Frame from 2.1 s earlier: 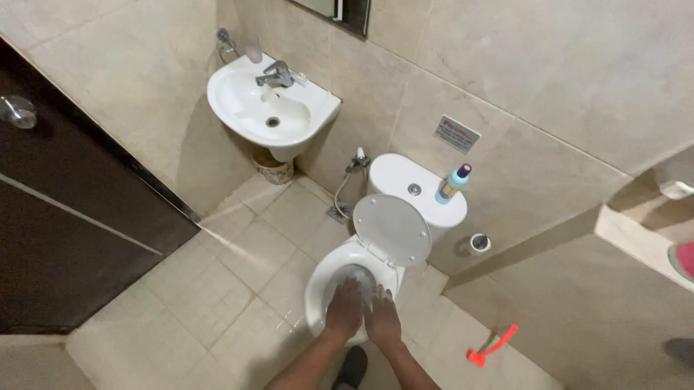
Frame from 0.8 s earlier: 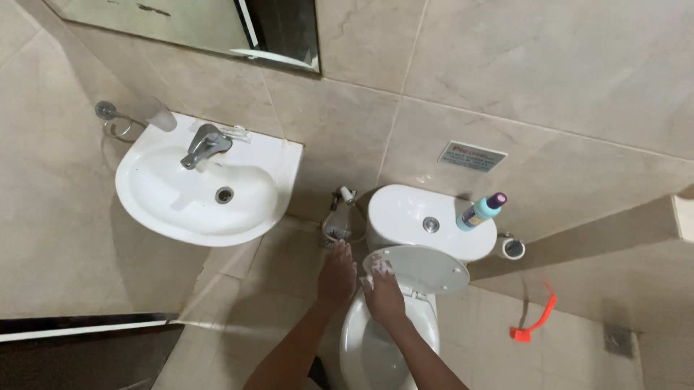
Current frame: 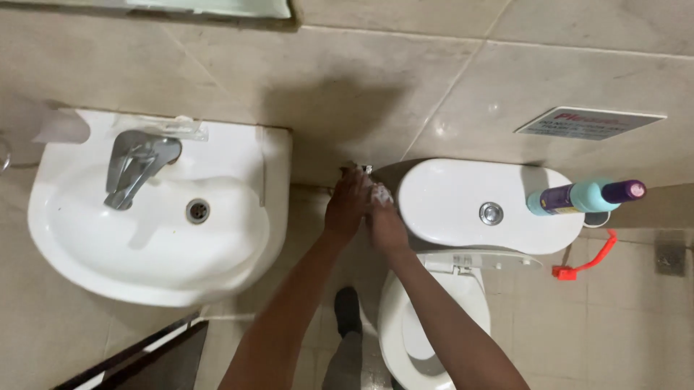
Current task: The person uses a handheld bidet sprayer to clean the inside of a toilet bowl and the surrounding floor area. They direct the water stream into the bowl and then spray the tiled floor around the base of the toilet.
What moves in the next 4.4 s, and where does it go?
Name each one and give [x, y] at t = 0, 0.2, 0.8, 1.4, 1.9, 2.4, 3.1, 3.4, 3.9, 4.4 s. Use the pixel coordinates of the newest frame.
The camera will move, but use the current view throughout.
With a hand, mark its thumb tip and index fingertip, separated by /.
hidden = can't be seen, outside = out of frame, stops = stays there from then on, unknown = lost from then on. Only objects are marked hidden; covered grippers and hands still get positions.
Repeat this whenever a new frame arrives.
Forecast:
white handheld bidet sprayer with hose: [364, 174] [366, 168] [370, 193] [358, 220] [367, 247] [383, 315] [415, 388] outside outside outside
left hand: [362, 196]/[363, 173] [364, 186]/[369, 166] [366, 198]/[369, 184] [349, 227]/[358, 212] [362, 275]/[369, 253] [392, 370]/[384, 343] outside outside outside outside
right hand: [368, 215]/[374, 186] [369, 206]/[371, 189] [380, 204]/[382, 183] [367, 244]/[371, 219] [371, 286]/[382, 260] [381, 385]/[403, 354] outside outside outside outside

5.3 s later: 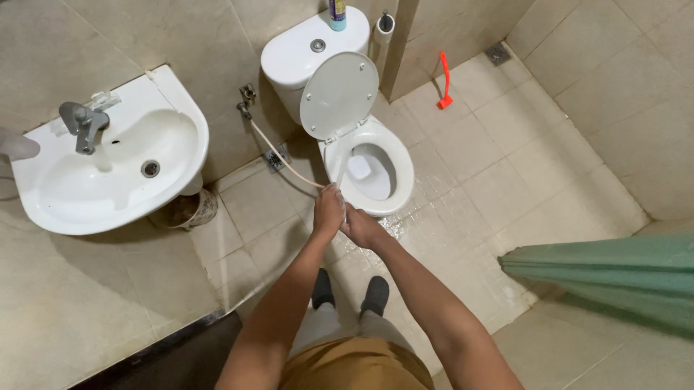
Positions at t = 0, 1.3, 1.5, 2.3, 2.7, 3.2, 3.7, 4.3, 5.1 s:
white handheld bidet sprayer with hose: [342, 206] [369, 241] [382, 245] [335, 239] [343, 231] [328, 228] [347, 236] [364, 227] [361, 229]
left hand: [337, 191]/[337, 190] [368, 223]/[367, 225] [385, 226]/[384, 228] [333, 228]/[333, 228] [341, 215]/[342, 216] [322, 212]/[323, 216] [340, 221]/[342, 220] [359, 212]/[359, 210] [358, 212]/[359, 212]
right hand: [339, 224]/[344, 209] [363, 250]/[366, 237] [377, 248]/[381, 237] [330, 247]/[336, 237] [339, 240]/[344, 229] [326, 241]/[329, 228] [345, 247]/[349, 234] [357, 234]/[359, 220] [356, 239]/[360, 226]

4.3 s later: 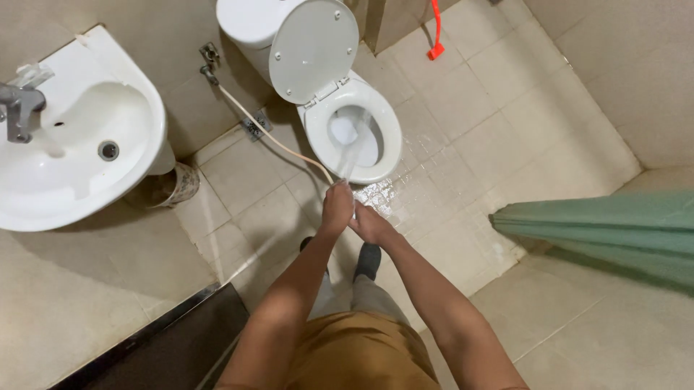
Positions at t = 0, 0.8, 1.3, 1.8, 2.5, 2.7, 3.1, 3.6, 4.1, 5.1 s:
white handheld bidet sprayer with hose: [351, 206] [349, 208] [356, 204] [343, 198] [328, 208] [335, 215] [322, 237] [360, 236] [351, 232] [365, 243]
left hand: [346, 189]/[347, 187] [346, 189]/[346, 189] [350, 183]/[352, 184] [339, 182]/[341, 182] [322, 192]/[323, 190] [328, 193]/[328, 190] [313, 217]/[312, 214] [357, 212]/[358, 215] [352, 213]/[350, 213] [361, 224]/[364, 224]
right hand: [343, 215]/[346, 198] [343, 220]/[347, 204] [348, 215]/[353, 201] [334, 211]/[341, 197] [322, 223]/[328, 209] [327, 225]/[335, 214] [318, 247]/[322, 236] [352, 240]/[355, 229] [346, 242]/[348, 229] [356, 248]/[356, 237]

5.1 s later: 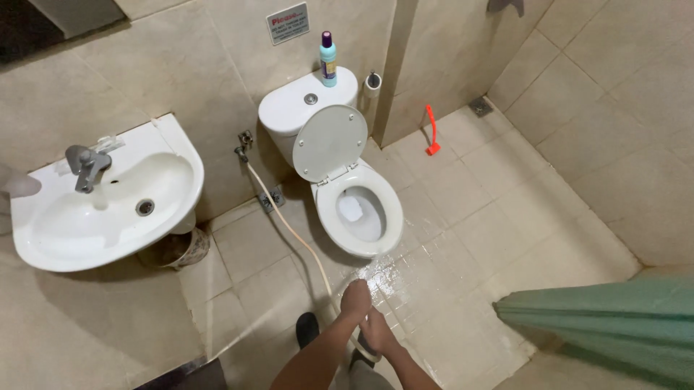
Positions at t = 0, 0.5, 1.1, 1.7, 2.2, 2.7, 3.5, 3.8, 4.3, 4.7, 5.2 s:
white handheld bidet sprayer with hose: [364, 310] [330, 297] [333, 282] [322, 269] [341, 269] [325, 256] [343, 265] [349, 273] [338, 277] [331, 278] [345, 285]
left hand: [362, 291]/[364, 292] [329, 276]/[328, 279] [332, 260]/[333, 264] [322, 246]/[323, 246] [341, 242]/[343, 242] [324, 229]/[324, 223] [344, 237]/[344, 234] [350, 248]/[353, 248] [338, 250]/[339, 253] [328, 258]/[330, 258] [345, 262]/[345, 265]
right hand: [357, 313]/[357, 303] [323, 303]/[327, 293] [324, 290]/[329, 279] [315, 278]/[316, 264] [331, 273]/[333, 255] [317, 263]/[320, 248] [333, 270]/[334, 256] [344, 278]/[342, 270] [326, 284]/[324, 271] [323, 284]/[323, 273] [335, 292]/[334, 279]

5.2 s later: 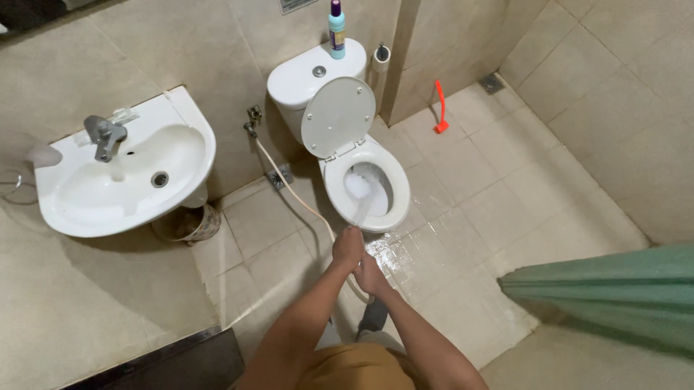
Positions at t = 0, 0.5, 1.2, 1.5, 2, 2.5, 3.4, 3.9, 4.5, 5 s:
white handheld bidet sprayer with hose: [358, 256] [339, 255] [347, 254] [340, 253] [366, 252] [357, 251] [358, 240] [360, 237] [329, 203] [353, 248]
left hand: [358, 233]/[357, 237] [337, 234]/[338, 235] [346, 235]/[347, 236] [338, 233]/[337, 235] [365, 231]/[366, 233] [357, 233]/[357, 233] [359, 217]/[359, 212] [360, 215]/[360, 211] [324, 181]/[325, 179] [355, 227]/[354, 227]
right hand: [348, 262]/[347, 250] [330, 261]/[330, 249] [339, 260]/[338, 250] [331, 258]/[330, 249] [360, 257]/[360, 248] [346, 256]/[350, 250] [350, 244]/[356, 237] [349, 244]/[350, 232] [320, 217]/[323, 204] [345, 251]/[348, 244]

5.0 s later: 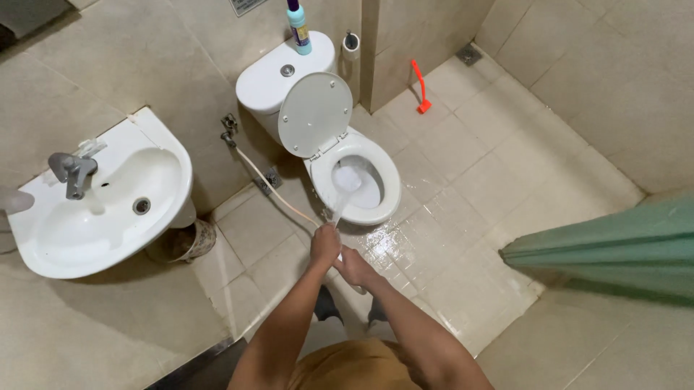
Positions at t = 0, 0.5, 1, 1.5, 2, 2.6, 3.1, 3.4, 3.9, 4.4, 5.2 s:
white handheld bidet sprayer with hose: [337, 250] [361, 252] [359, 255] [330, 247] [383, 250] [412, 238] [395, 241] [355, 218] [349, 231] [339, 221] [335, 218]
left hand: [337, 227]/[336, 227] [363, 231]/[362, 232] [361, 235]/[359, 236] [330, 226]/[329, 230] [390, 228]/[389, 229] [421, 221]/[423, 218] [408, 230]/[411, 229] [368, 204]/[374, 202] [363, 220]/[370, 218] [352, 208]/[359, 205] [350, 205]/[356, 200]
right hand: [329, 256]/[332, 246] [355, 256]/[355, 248] [351, 257]/[352, 252] [321, 254]/[326, 252] [371, 252]/[374, 244] [407, 238]/[406, 236] [387, 241]/[392, 234] [348, 220]/[352, 213] [343, 227]/[347, 223] [328, 220]/[335, 212] [324, 212]/[332, 209]

